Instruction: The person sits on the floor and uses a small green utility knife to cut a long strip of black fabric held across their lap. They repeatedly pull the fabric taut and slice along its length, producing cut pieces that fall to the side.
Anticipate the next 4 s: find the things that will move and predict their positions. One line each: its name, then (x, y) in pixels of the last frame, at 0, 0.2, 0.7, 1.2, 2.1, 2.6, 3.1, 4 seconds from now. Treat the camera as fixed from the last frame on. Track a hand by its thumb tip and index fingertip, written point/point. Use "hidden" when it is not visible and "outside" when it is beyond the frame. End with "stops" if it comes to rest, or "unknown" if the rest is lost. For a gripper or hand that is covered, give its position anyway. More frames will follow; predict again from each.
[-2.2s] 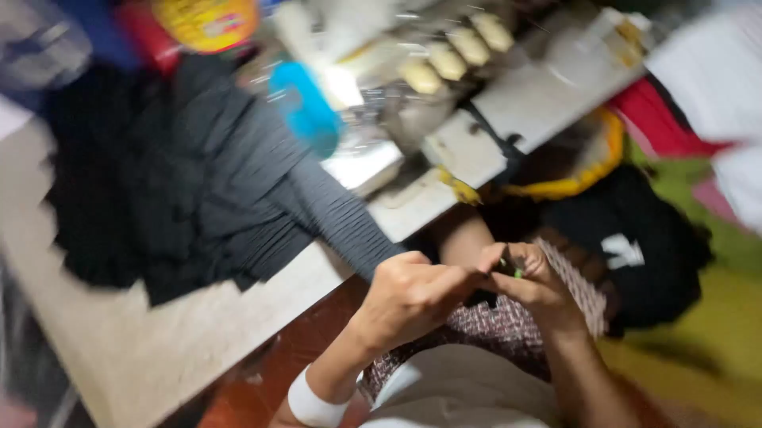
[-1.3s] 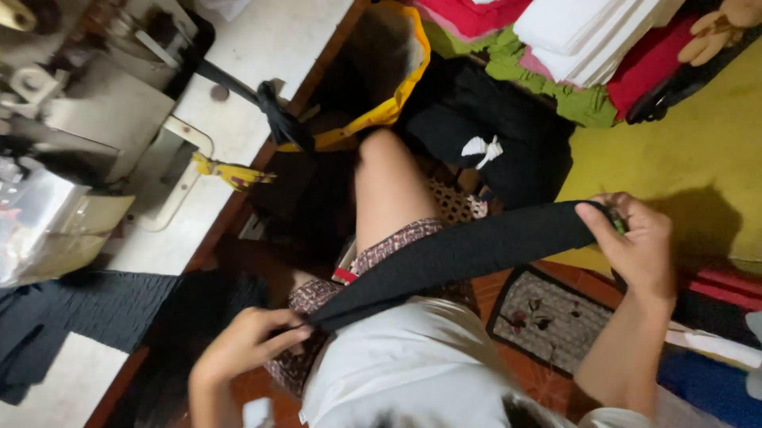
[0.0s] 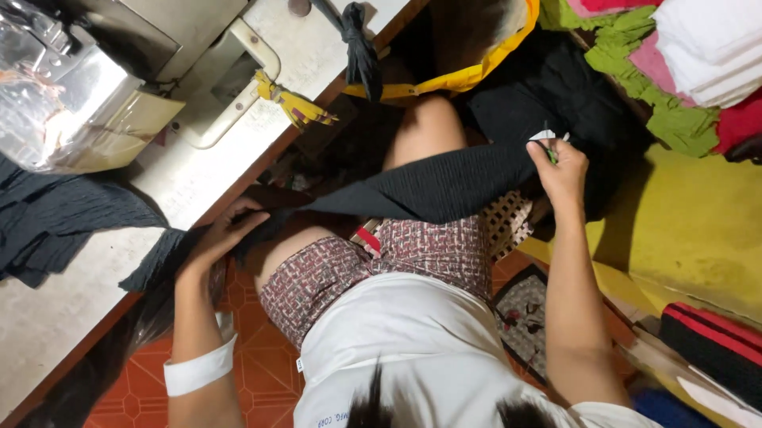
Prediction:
small green thread snips: (550, 147) (568, 148) (386, 204) (361, 222) (558, 152) (419, 202) (363, 200) (566, 154)
long black fabric strip: (417, 190) (420, 189) (355, 199) (392, 193) (427, 189) (384, 192) (398, 182) (423, 194)
left hand: (270, 214)/(266, 210) (274, 222)/(266, 216) (285, 210)/(285, 203) (310, 238)/(308, 238) (299, 222)/(294, 220) (307, 206)/(305, 209) (312, 221)/(312, 227) (297, 215)/(298, 205)
right hand: (531, 145)/(538, 145) (545, 144)/(550, 144) (370, 205)/(379, 189) (341, 239)/(343, 201) (543, 152)/(554, 166) (401, 201)/(411, 189) (359, 212)/(369, 199) (545, 152)/(551, 167)

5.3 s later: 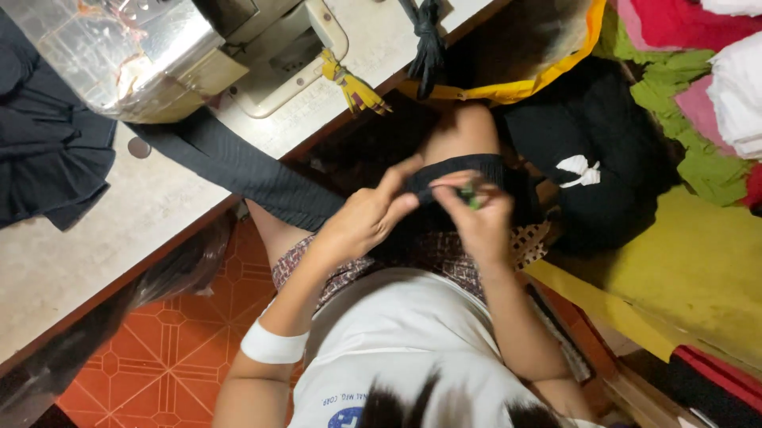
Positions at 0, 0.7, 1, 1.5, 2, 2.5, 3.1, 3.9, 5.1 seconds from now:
small green thread snips: (469, 196) (726, 233) (743, 243) (596, 197) (563, 194) (373, 196) (663, 241) (592, 183) (538, 221)
long black fabric strip: (411, 202) (489, 204) (489, 229) (448, 195) (422, 195) (398, 184) (472, 229) (448, 193) (422, 213)
left hand: (420, 194)/(426, 157) (305, 203)/(278, 220) (301, 214)/(285, 237) (329, 202)/(318, 212) (334, 194)/(331, 193) (333, 194)/(333, 197) (327, 241)/(321, 221) (326, 190)/(328, 187) (380, 198)/(374, 176)
right hand: (430, 190)/(435, 187) (707, 196)/(694, 213) (746, 219)/(697, 239) (580, 193)/(590, 176) (542, 186)/(572, 172) (372, 205)/(381, 197) (621, 230)/(629, 220) (573, 177)/(588, 189) (494, 206)/(522, 193)

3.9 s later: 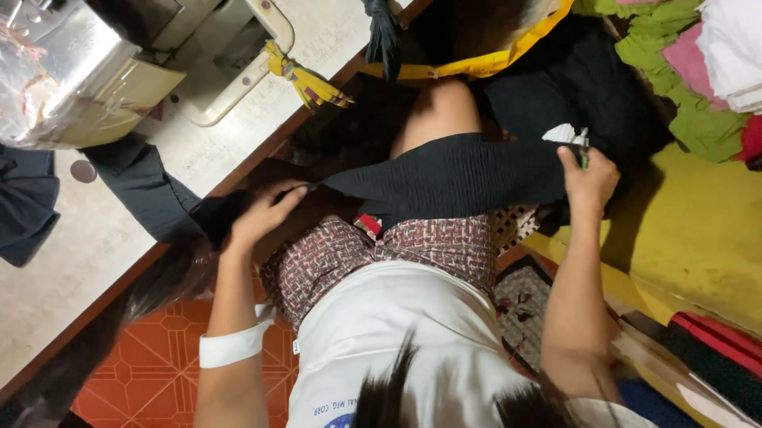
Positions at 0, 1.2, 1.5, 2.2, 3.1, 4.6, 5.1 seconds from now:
small green thread snips: (583, 151) (528, 201) (751, 219) (540, 169) hidden (428, 193) (367, 197)
long black fabric strip: (435, 178) (404, 206) (497, 225) (405, 187) (383, 230) (375, 190) (335, 198)
left hand: (306, 189)/(309, 185) (354, 199)/(347, 174) (315, 241)/(292, 244) (313, 201)/(314, 198) (384, 244)/(402, 232) (288, 207)/(290, 202) (286, 221)/(292, 214)
right hand: (564, 147)/(580, 158) (480, 189)/(509, 173) (731, 183)/(748, 208) (513, 159)/(550, 147) (381, 245)/(379, 245) (408, 195)/(419, 176) (361, 207)/(373, 190)

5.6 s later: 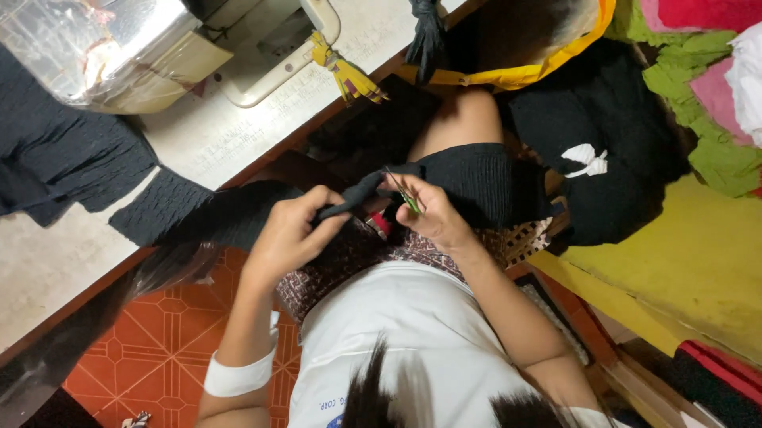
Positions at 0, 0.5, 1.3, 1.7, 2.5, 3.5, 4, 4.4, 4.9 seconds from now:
small green thread snips: (407, 197) outside (588, 194) (422, 197) (467, 209) (515, 189) (380, 197) (415, 192) (603, 238)
long black fabric strip: (367, 190) (517, 215) (434, 188) (401, 185) (408, 210) (422, 192) (361, 201) (385, 220) (455, 232)
left hand: (343, 217)/(345, 206) (322, 232)/(312, 229) (354, 187)/(350, 178) (345, 183)/(347, 161) (389, 225)/(386, 170) (343, 191)/(345, 191) (340, 199)/(343, 203) (374, 227)/(376, 226) (366, 239)/(359, 228)
right hand: (393, 210)/(381, 176) (677, 277)/(727, 237) (580, 189)/(594, 190) (410, 201)/(423, 185) (447, 209)/(468, 219) (493, 181)/(515, 165) (374, 207)/(390, 193) (400, 190)/(398, 192) (558, 215)/(556, 208)

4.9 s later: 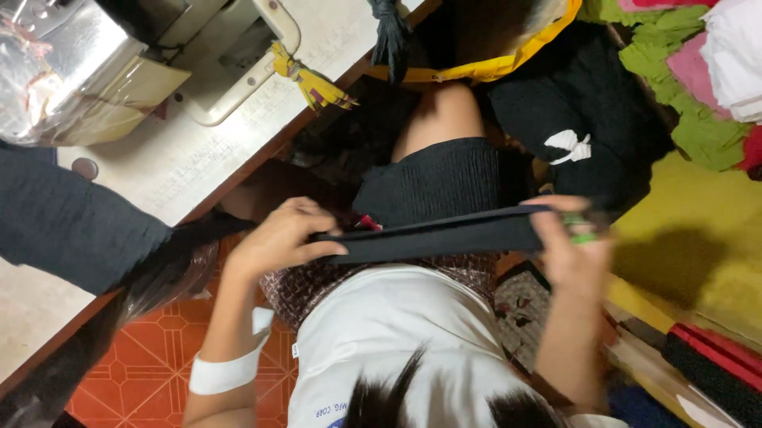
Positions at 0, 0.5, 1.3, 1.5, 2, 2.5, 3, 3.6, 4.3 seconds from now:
small green thread snips: (582, 229) (591, 159) (486, 175) (381, 197) (368, 199) (379, 197) (546, 208) (694, 208) (580, 166)
long black fabric strip: (435, 235) (446, 185) (398, 194) (345, 200) (329, 209) (327, 212) (391, 203) (458, 227) (413, 189)
left hand: (346, 251)/(338, 240) (370, 179)/(370, 182) (323, 198)/(322, 201) (310, 202)/(311, 210) (306, 216)/(310, 221) (316, 216)/(316, 215) (365, 217)/(348, 160) (272, 225)/(286, 223) (314, 196)/(319, 193)
right hand: (537, 209)/(534, 202) (574, 157)/(584, 158) (464, 169)/(481, 153) (378, 207)/(386, 188) (363, 209)/(374, 192) (364, 200)/(366, 192) (499, 189)/(486, 188) (667, 188)/(678, 216) (560, 161)/(596, 146)

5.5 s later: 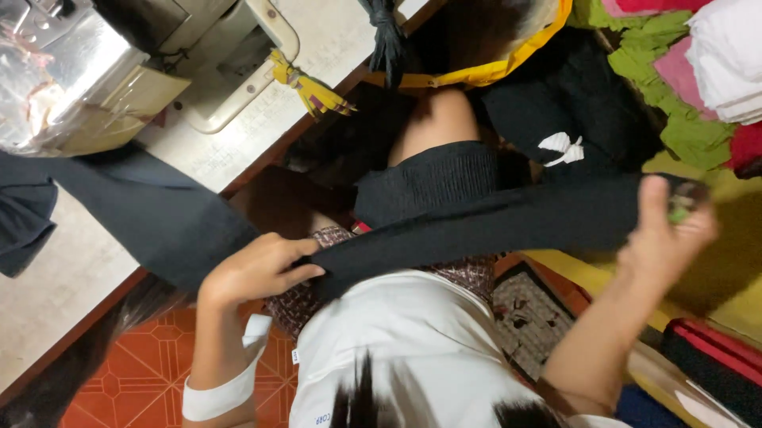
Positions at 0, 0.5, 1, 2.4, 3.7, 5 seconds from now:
small green thread snips: (681, 206) (577, 172) (411, 207) (649, 181) (399, 242) (377, 201)
long black fabric strip: (464, 229) (426, 191) (372, 202) (459, 199) (348, 224) (342, 203)
left hand: (322, 270)/(298, 270) (338, 194)/(338, 191) (329, 200)/(331, 173) (341, 201)/(333, 213) (379, 250)/(372, 249) (331, 203)/(306, 217)
right hand: (657, 178)/(666, 191) (566, 161)/(573, 174) (395, 208)/(403, 187) (624, 173)/(633, 178) (371, 263)/(372, 235) (372, 210)/(380, 191)

